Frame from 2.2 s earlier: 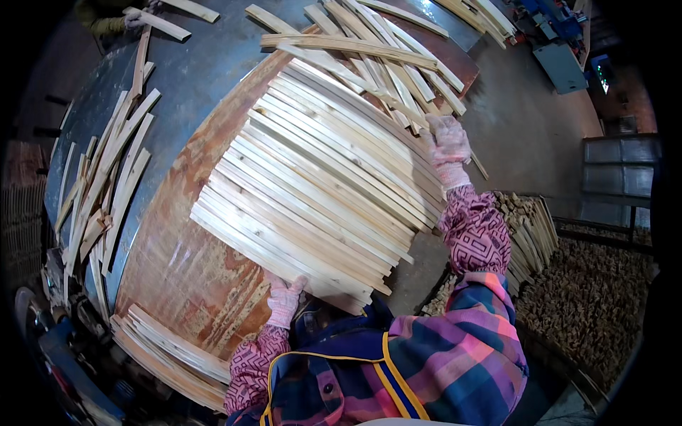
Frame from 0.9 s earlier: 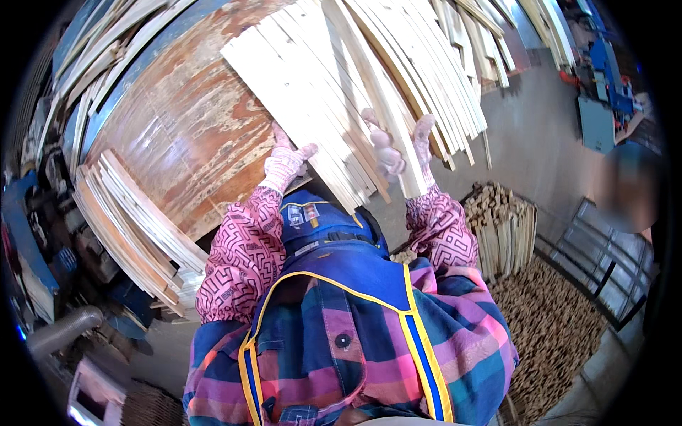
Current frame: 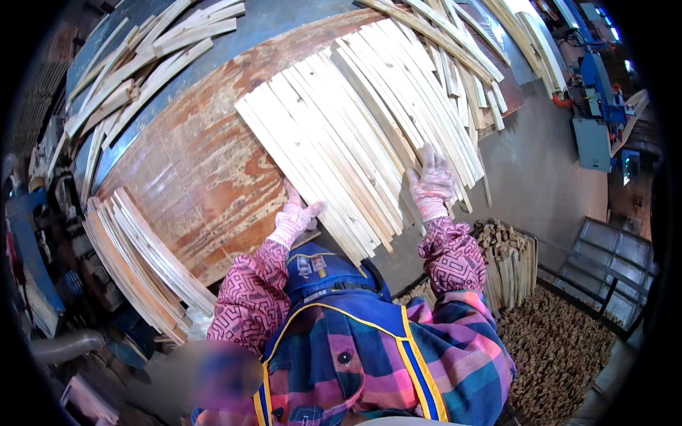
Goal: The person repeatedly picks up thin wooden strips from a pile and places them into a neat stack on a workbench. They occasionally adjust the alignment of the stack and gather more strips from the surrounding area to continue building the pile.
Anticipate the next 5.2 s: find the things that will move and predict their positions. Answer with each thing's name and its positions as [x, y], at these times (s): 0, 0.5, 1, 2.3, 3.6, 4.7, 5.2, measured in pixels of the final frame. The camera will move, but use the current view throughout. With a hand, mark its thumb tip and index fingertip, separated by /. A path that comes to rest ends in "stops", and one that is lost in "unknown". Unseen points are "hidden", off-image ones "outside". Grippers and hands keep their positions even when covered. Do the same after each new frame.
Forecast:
pale wooden strip: [386, 104] [410, 88] hidden hidden hidden hidden hidden
flat pale wooden strip: hidden hidden [140, 58] [184, 122] [155, 192] [123, 275] [118, 276]
tan wooden strip: hidden hidden hidden hidden [168, 97] [221, 137] [420, 12]
left hand: [323, 206]/[287, 178] [353, 200]/[312, 173] [257, 167]/[245, 153] [221, 241]/[192, 242] [187, 208]/[195, 203] [162, 297]/[136, 299] [160, 298]/[131, 301]
right hand: [410, 169]/[427, 141] [428, 151]/[452, 125] [218, 52]/[217, 26] [231, 153]/[227, 152] [198, 78]/[192, 68] [251, 201]/[256, 201] [463, 56]/[490, 41]

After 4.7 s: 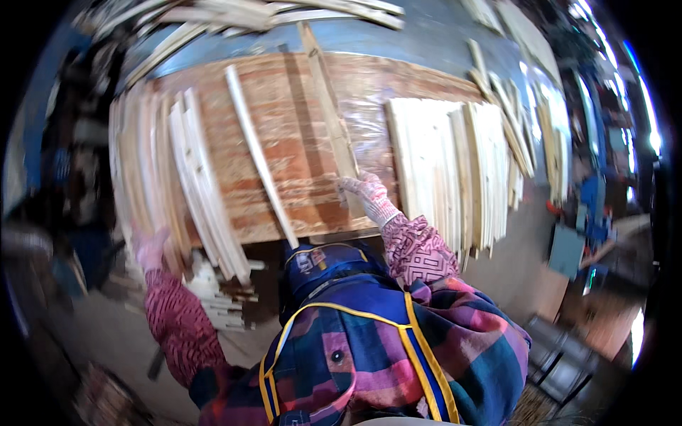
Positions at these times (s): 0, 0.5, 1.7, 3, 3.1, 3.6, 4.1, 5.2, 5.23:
thin pale wooden strip: [258, 154] [258, 154] [258, 154] [274, 155] [278, 154] [263, 171] stops
tan wooden strip: [331, 115] [500, 111] hidden hidden hidden hidden hidden hidden hidden
pale wooden strip: hidden hidden [320, 99] [254, 136] [260, 136] [261, 161] stops
whitish wooden strip: hidden hidden [333, 94] [339, 114] [341, 121] [204, 201] [175, 311] hidden hidden
left hand: [164, 232]/[129, 221] [165, 233]/[127, 219] [284, 172]/[260, 153] [294, 202]/[270, 178] [296, 201]/[275, 175] [190, 234]/[178, 216] [203, 316]/[199, 322] [183, 322]/[170, 334] [188, 313]/[172, 323]
right hand: [341, 181]/[341, 183] [513, 153]/[533, 150] [362, 172]/[368, 159] [353, 169]/[368, 146] [349, 167]/[355, 151] [292, 147]/[284, 101] [342, 154]/[350, 129] [318, 169]/[319, 188] [315, 172]/[317, 189]

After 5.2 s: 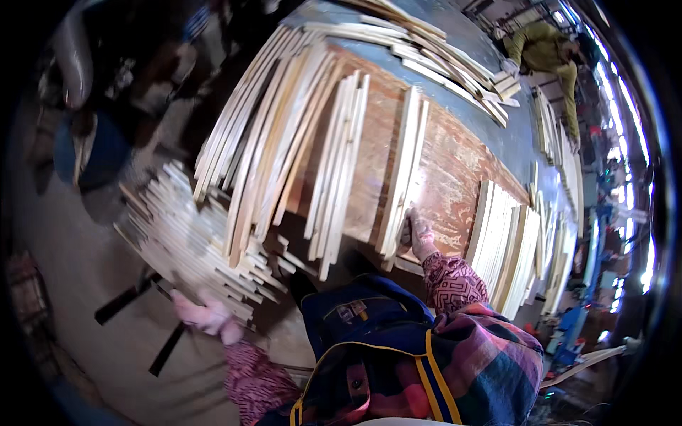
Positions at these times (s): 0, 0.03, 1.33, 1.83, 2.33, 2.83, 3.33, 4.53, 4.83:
wide knotty wooden strip: hidden hidden [433, 108] [433, 119] [429, 127] [437, 140] [423, 163] [434, 169] [433, 156]
knotty wooden strip: hidden hidden hidden hidden hidden [440, 86] [429, 159] [543, 215] hidden
left hand: [201, 287]/[174, 291] [219, 279]/[190, 280] [433, 122]/[431, 131] [425, 138]/[425, 146] [424, 170]/[417, 169] [416, 153]/[432, 163] [422, 196]/[422, 200] [415, 200]/[408, 197] [434, 197]/[423, 168]
right hand: [414, 206]/[407, 222] [410, 208]/[404, 223] [454, 105]/[456, 95] [453, 110]/[448, 97] [433, 68]/[443, 48] [443, 99]/[448, 87] [423, 219]/[423, 222] [523, 249]/[525, 249] [531, 219]/[542, 215]

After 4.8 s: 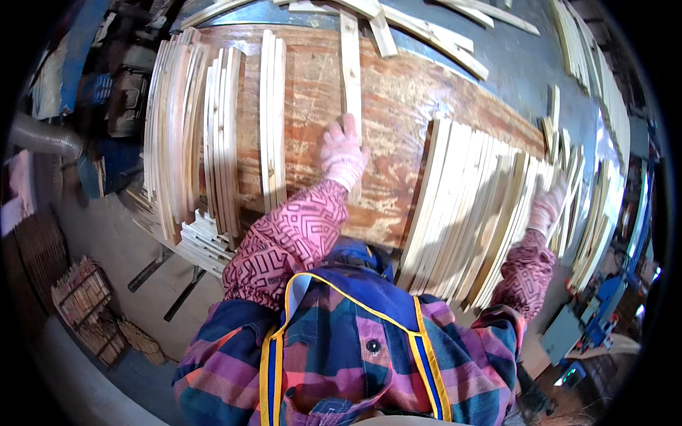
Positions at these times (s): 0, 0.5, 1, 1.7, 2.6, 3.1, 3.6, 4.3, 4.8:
wide knotty wooden strip: [352, 96] [261, 122] [143, 116] hidden hidden hidden hidden hidden hidden
long pale wooden strip: hidden outside [351, 67] [336, 109] [304, 122] [305, 133] [311, 151] [279, 144] [237, 123]
flat whitish wooden strip: hidden outside outside outside [369, 57] [333, 134] [328, 139] [336, 134] [342, 131]
left hand: [366, 147]/[343, 115] [268, 189]/[262, 179] [150, 170]/[143, 169] [235, 165]/[255, 143] [290, 142]/[304, 137] [320, 182]/[302, 152] [326, 204]/[305, 170] [289, 202]/[291, 198] [258, 173]/[239, 148]
right hand: [540, 175]/[561, 171] [349, 16]/outside [376, 164]/[403, 141] [341, 181]/[334, 180] [364, 103]/[373, 100] [343, 201]/[355, 186] [325, 177]/[326, 165] [339, 174]/[363, 151] [361, 158]/[356, 156]

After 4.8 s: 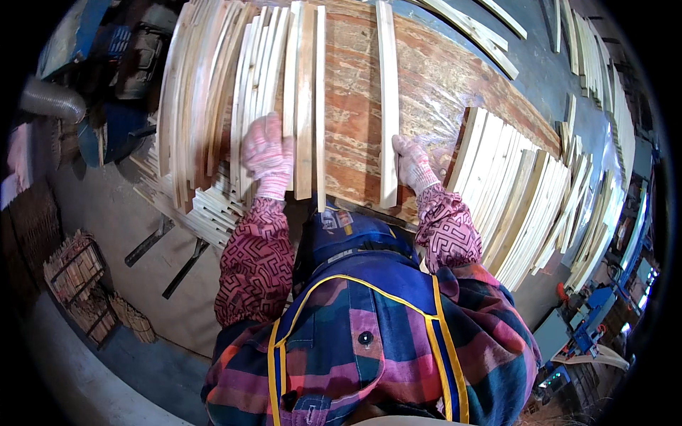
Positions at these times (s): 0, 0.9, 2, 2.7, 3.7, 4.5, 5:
flat whitish wooden strip: [389, 103] [329, 74] [354, 35] [354, 35] hidden hidden hidden
brownish wooden strip: hidden hidden [307, 53] [279, 81] [279, 89] stops
pale wooden strip: hidden hidden outside outside [358, 69] [342, 60] [347, 49]
pale knotty wooden strip: hidden hidden hidden hidden [414, 70] [355, 61] [357, 48]
long cream wooden strip: hidden hidden hidden outside hidden outside [406, 15]
left hand: [291, 139]/[273, 112] [335, 141]/[301, 113] [336, 137]/[329, 128] [297, 112]/[276, 97] [371, 129]/[349, 102] [365, 140]/[338, 108] [403, 100]/[372, 74]
right hand: [396, 134]/[389, 132] [397, 79]/[401, 79] [347, 146]/[355, 132] [369, 7]/outside [412, 91]/[413, 92] outside [447, 74]/[437, 86]

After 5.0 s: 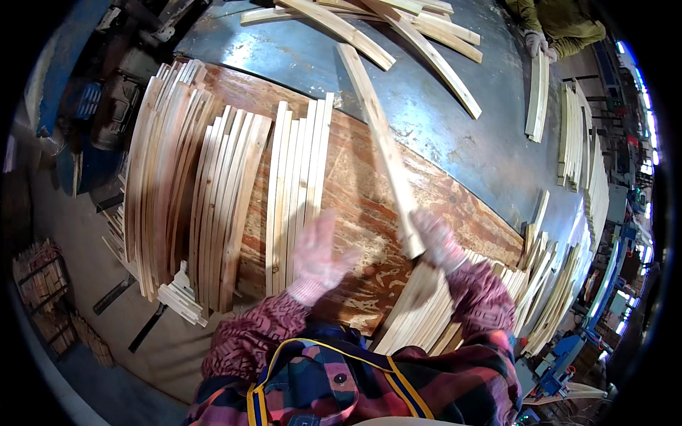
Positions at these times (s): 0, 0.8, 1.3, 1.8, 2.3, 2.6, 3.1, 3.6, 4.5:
long cream wooden strip: [382, 147] [344, 83] [345, 138] [292, 160] [553, 270] hidden hidden hidden hidden
long knotty wooden strip: [432, 53] [432, 53] [407, 55] [329, 209] [307, 189] [307, 189] hidden hidden hidden
flat cream wooden strip: hidden hidden [340, 34] [340, 34] [340, 34] [340, 34] [348, 86] [249, 167] hidden
thin pale wooden strip: hidden hidden hidden hidden hidden hidden outside [324, 4] [283, 174]
left hand: [359, 248]/[332, 215] [365, 138]/[362, 127] [365, 186]/[337, 158] [306, 240]/[286, 208] [375, 301]/[385, 267] [347, 256]/[343, 229] [370, 150]/[371, 140] [250, 267]/[233, 247] [275, 264]/[264, 242]
right hand: [413, 210]/[401, 216] [392, 145]/[381, 138] [435, 123]/[435, 118] [322, 299]/[327, 279] [515, 296]/[530, 291] [477, 170]/[497, 154] [374, 125]/[370, 121] [347, 58]/[349, 43] [378, 52]/[390, 27]

